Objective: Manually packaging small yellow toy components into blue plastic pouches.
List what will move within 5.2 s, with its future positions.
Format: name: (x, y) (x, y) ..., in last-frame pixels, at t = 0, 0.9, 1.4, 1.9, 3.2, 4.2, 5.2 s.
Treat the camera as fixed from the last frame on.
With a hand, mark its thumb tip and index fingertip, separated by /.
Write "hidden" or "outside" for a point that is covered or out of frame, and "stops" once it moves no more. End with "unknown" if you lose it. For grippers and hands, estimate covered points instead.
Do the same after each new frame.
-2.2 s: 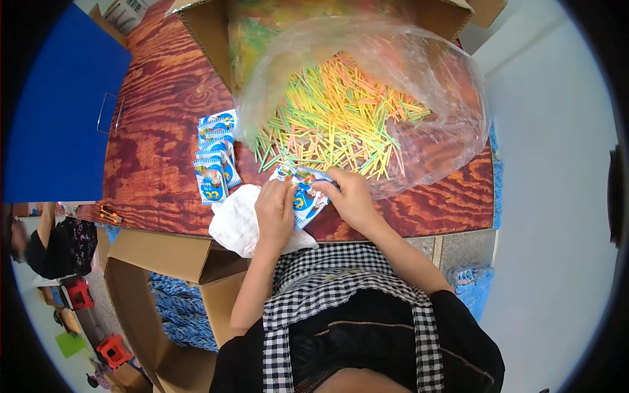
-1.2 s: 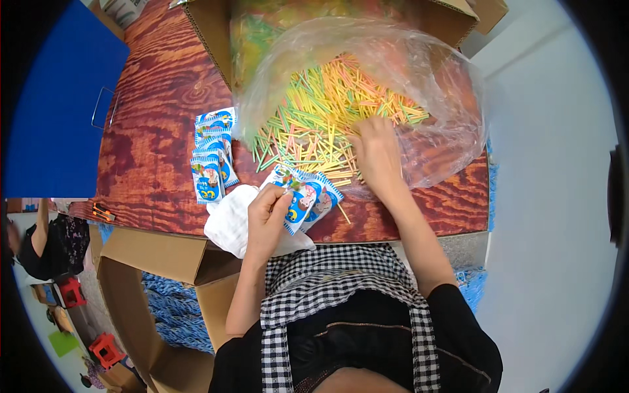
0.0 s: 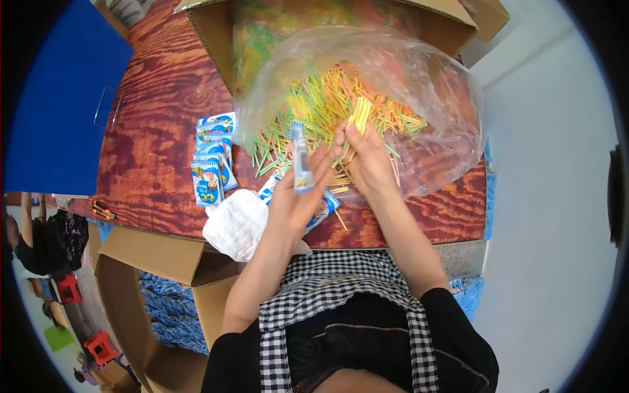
blue printed pouch: (301, 159) (353, 167) (319, 168) (316, 170) (324, 197) (325, 202) (295, 209)
bunch of yellow sticks: (357, 123) (352, 144) (349, 156) (348, 155) (370, 152) (353, 166) hidden
left hand: (296, 162)/(306, 152) (341, 159)/(342, 161) (316, 167)/(329, 162) (315, 167)/(326, 167) (310, 193)/(313, 191) (314, 196)/(325, 196) (288, 198)/(296, 189)
right hand: (345, 127)/(339, 128) (340, 162)/(329, 149) (338, 154)/(338, 148) (341, 152)/(334, 153) (365, 141)/(354, 136) (356, 149)/(342, 153) (317, 203)/(313, 199)

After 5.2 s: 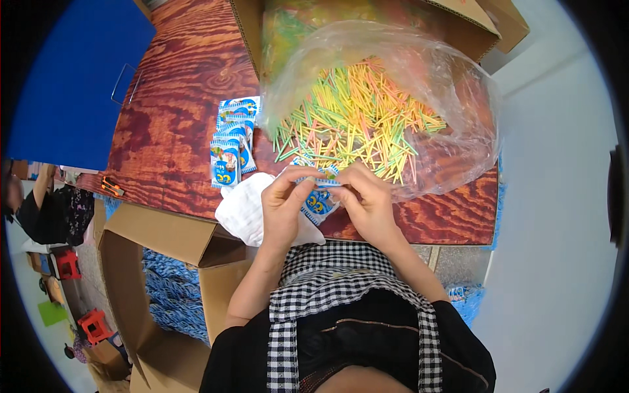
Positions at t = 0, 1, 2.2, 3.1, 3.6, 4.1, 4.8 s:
blue printed pouch: (318, 193) (226, 170) stops
blue printed pouch: hidden (315, 186) (332, 180) (319, 146) (346, 120) (314, 125) (340, 143)
bunch of yellow sticks: hidden hidden hidden (372, 125) (357, 144) (357, 128) (374, 106)
left hand: (311, 183)/(319, 174) (307, 180)/(299, 168) (317, 181)/(319, 181) (311, 155)/(318, 150) (338, 125)/(343, 126) (311, 132)/(320, 126) (332, 144)/(347, 144)
right hand: (338, 191)/(335, 186) (339, 180)/(344, 172) (379, 150)/(400, 141) (373, 129)/(364, 134) (351, 134)/(342, 127) (352, 130)/(339, 129) (366, 105)/(361, 106)

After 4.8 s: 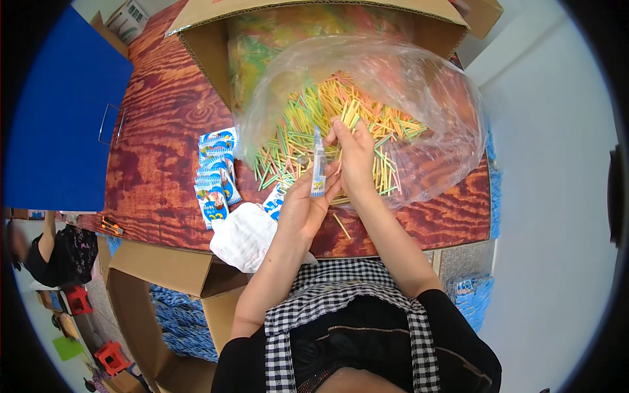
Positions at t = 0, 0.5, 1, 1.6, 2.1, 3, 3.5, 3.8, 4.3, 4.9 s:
blue printed pouch: (318, 164) (303, 152) (301, 156) (351, 193) (288, 185) (290, 204) (294, 203) (291, 199) (304, 203) (278, 197)
bunch of yellow sticks: (347, 122) (341, 144) (360, 133) (349, 155) (340, 173) (335, 186) (338, 194) (338, 198) stops
left hand: (310, 166)/(326, 164) (307, 160)/(313, 150) (307, 163)/(315, 157) (328, 187)/(328, 181) (278, 192)/(281, 189) (283, 208)/(286, 207) (282, 206)/(285, 202) (279, 202)/(284, 200) (297, 203)/(316, 187) (270, 203)/(276, 199)
right hand: (339, 122)/(334, 124) (328, 145)/(327, 144) (352, 137)/(345, 141) (329, 181)/(327, 155) (330, 177)/(328, 177) (325, 188)/(322, 190) (328, 197)/(324, 195) (329, 200)/(325, 199) (330, 197)/(322, 197) (332, 199)/(319, 199)

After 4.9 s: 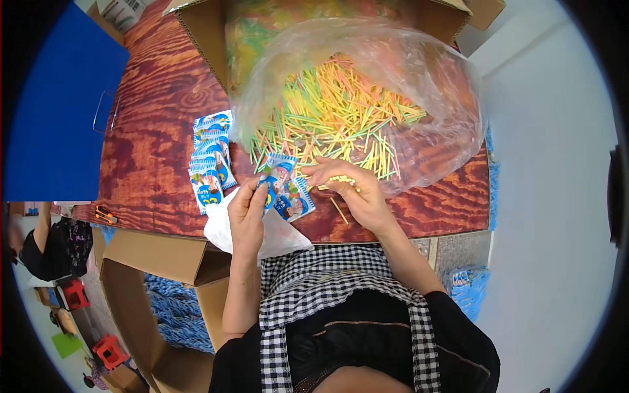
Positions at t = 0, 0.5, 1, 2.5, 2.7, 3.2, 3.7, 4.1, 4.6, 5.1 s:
blue printed pouch: (274, 181) (285, 187) (322, 189) (323, 199) (322, 197) (310, 194) (305, 195) (314, 199) (307, 204) (254, 205)
bunch of yellow sticks: (341, 181) (346, 174) (335, 137) (327, 162) (330, 160) hidden hidden hidden hidden hidden
single yellow-orange stick: (339, 210) (339, 210) (339, 210) (339, 210) (339, 210) (339, 210) (327, 199) (313, 188) hidden hidden
left hand: (266, 187)/(272, 183) (273, 188)/(278, 186) (306, 191)/(312, 188) (312, 198)/(313, 194) (315, 198)/(319, 193) (305, 193)/(307, 180) (295, 195)/(296, 182) (308, 203)/(307, 188) (299, 203)/(297, 190) (230, 188)/(235, 187)
right hand: (330, 181)/(317, 182) (333, 175)/(322, 175) (343, 120)/(325, 130) (322, 157)/(303, 157) (326, 166)/(309, 158) (344, 165)/(330, 155) (351, 187)/(351, 179) (330, 177)/(334, 169) (320, 198)/(316, 188) (294, 192)/(289, 187)

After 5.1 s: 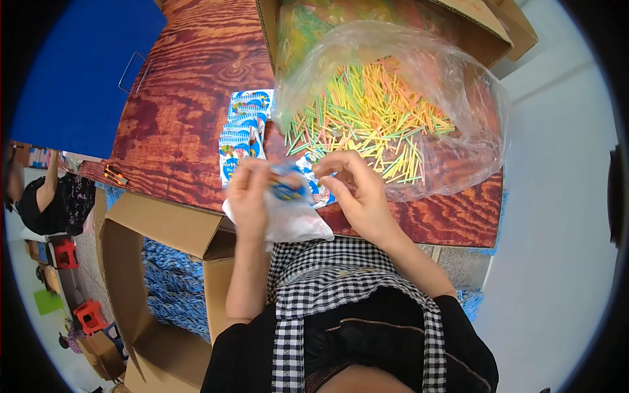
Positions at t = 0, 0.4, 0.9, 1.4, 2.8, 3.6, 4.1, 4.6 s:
blue printed pouch: (287, 185) (235, 158) (235, 148) (236, 156) stops
blue printed pouch: (318, 187) (318, 187) (318, 187) (317, 186) (289, 170) (307, 179) (312, 174) (369, 172)
left hand: (262, 165)/(267, 164) (227, 148)/(218, 141) (244, 152)/(215, 130) (277, 181)/(261, 160) (278, 170)/(281, 174) (300, 178)/(304, 180) (303, 175)/(307, 172) (349, 168)/(354, 161)
right hand: (329, 178)/(326, 172) (344, 170)/(341, 170) (349, 171)/(346, 172) (325, 185)/(337, 175) (379, 156)/(377, 154) (337, 89)/(342, 84) (388, 86)/(388, 94) (361, 167)/(355, 163)

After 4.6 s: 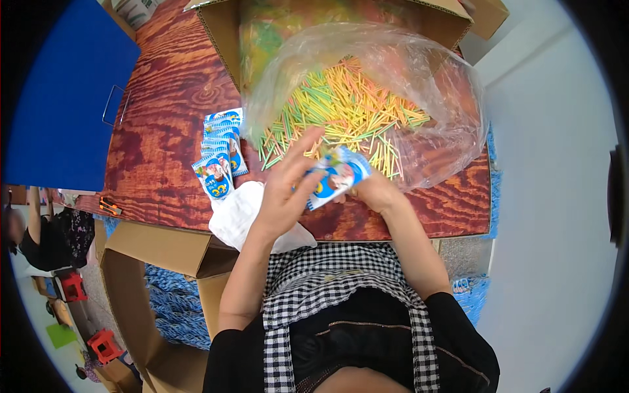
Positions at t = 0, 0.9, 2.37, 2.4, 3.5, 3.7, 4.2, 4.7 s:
blue printed pouch: (336, 177) (268, 178) (323, 204) (323, 205) (323, 215) (320, 211) (314, 209) (315, 226)
bunch of yellow and green sticks: hidden hidden (343, 161) (341, 163) (333, 194) (328, 196) (317, 206) hidden
left hand: (317, 175)/(322, 168) (261, 183)/(269, 178) (311, 206)/(319, 201) (311, 206)/(319, 201) (314, 213)/(319, 204) (314, 212)/(317, 202) (312, 219)/(314, 203) (302, 231)/(312, 215)
right hand: (333, 172)/(328, 168) (301, 124)/(309, 124) (351, 142)/(335, 151) (350, 144)/(334, 153) (321, 200)/(309, 191) (323, 211)/(314, 189) (335, 204)/(336, 200) (359, 149)/(359, 147)

